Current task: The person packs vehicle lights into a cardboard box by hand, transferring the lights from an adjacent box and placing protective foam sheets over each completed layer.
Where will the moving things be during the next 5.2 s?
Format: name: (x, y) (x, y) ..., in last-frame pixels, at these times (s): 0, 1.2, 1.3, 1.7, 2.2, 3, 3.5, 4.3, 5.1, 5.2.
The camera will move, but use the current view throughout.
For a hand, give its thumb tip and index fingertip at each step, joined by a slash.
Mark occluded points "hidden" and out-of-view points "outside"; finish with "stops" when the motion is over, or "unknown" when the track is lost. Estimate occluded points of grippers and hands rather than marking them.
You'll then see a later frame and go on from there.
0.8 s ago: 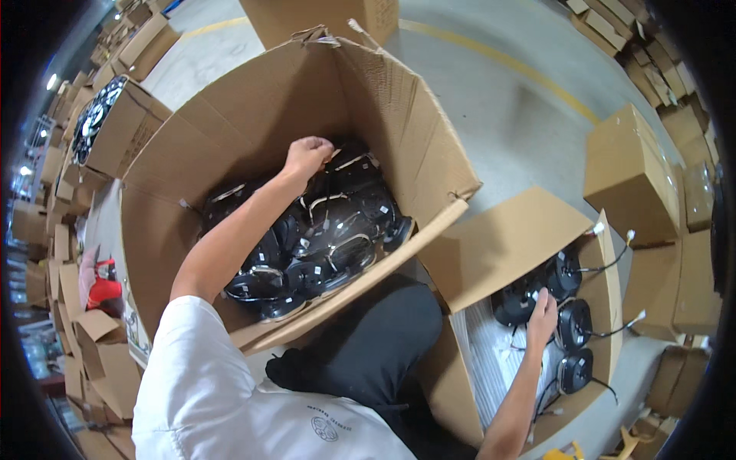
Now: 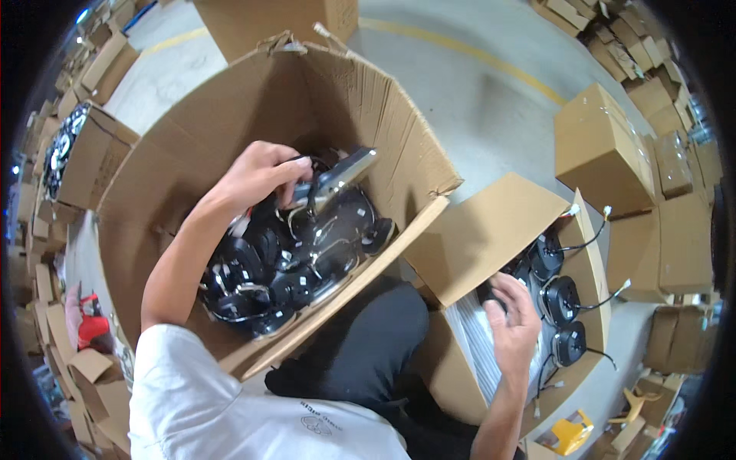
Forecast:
black vehicle light with chrome rim: (338, 177) (423, 338) (412, 342) (412, 344) (539, 424) (551, 339) (530, 316) (532, 324) stops
black vehicle light with chrome rim: hidden (443, 416) (443, 416) (477, 424) outside hidden hidden hidden hidden hidden
black vehicle light with chrome rim: hidden hidden hidden hidden hidden hidden (303, 232) (313, 193) (634, 341) (603, 319)
black vehicle light with chrome rim: hidden hidden hidden hidden hidden hidden hidden hidden (328, 195) (335, 169)
left hand: (311, 167)/(303, 185) (375, 405)/(346, 414) (371, 408)/(344, 408) (415, 372)/(415, 342) (515, 447)/outside (352, 340)/(367, 304) (295, 227)/(292, 213) (312, 200)/(310, 180) (326, 208)/(331, 190) (328, 190)/(331, 156)
right hand: (491, 309)/(503, 284) (461, 435)/(458, 373) (462, 432)/(459, 377) (500, 436)/(509, 401) (567, 457)/(573, 429) (553, 359)/(553, 345) (531, 332)/(532, 334) (498, 306)/(514, 285) (613, 365)/(624, 339) (587, 347)/(606, 327)

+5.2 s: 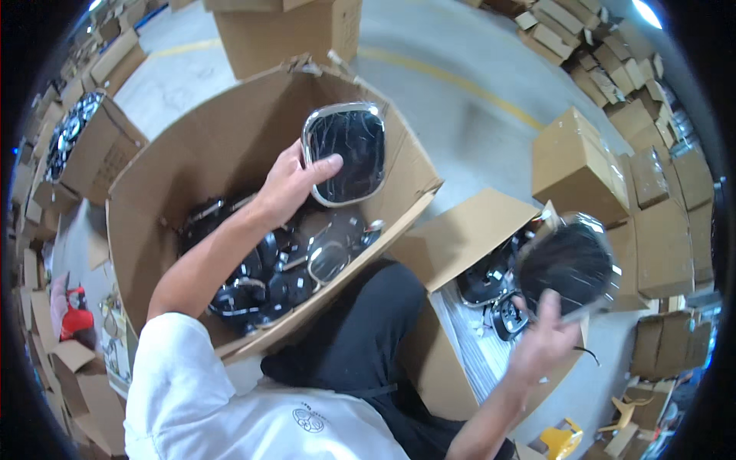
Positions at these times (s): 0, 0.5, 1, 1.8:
black vehicle light with chrome rim: (566, 270) (590, 297) (609, 347) (559, 368)
black vehicle light with chrome rim: (345, 154) (552, 257) (610, 325) hidden
left hand: (340, 168)/(341, 146) (547, 280)/(546, 227) (602, 362)/(600, 335) (541, 346)/(531, 328)
right hand: (555, 292)/(571, 280) (557, 332)/(607, 325) (565, 381)/(606, 366) (577, 376)/(573, 362)

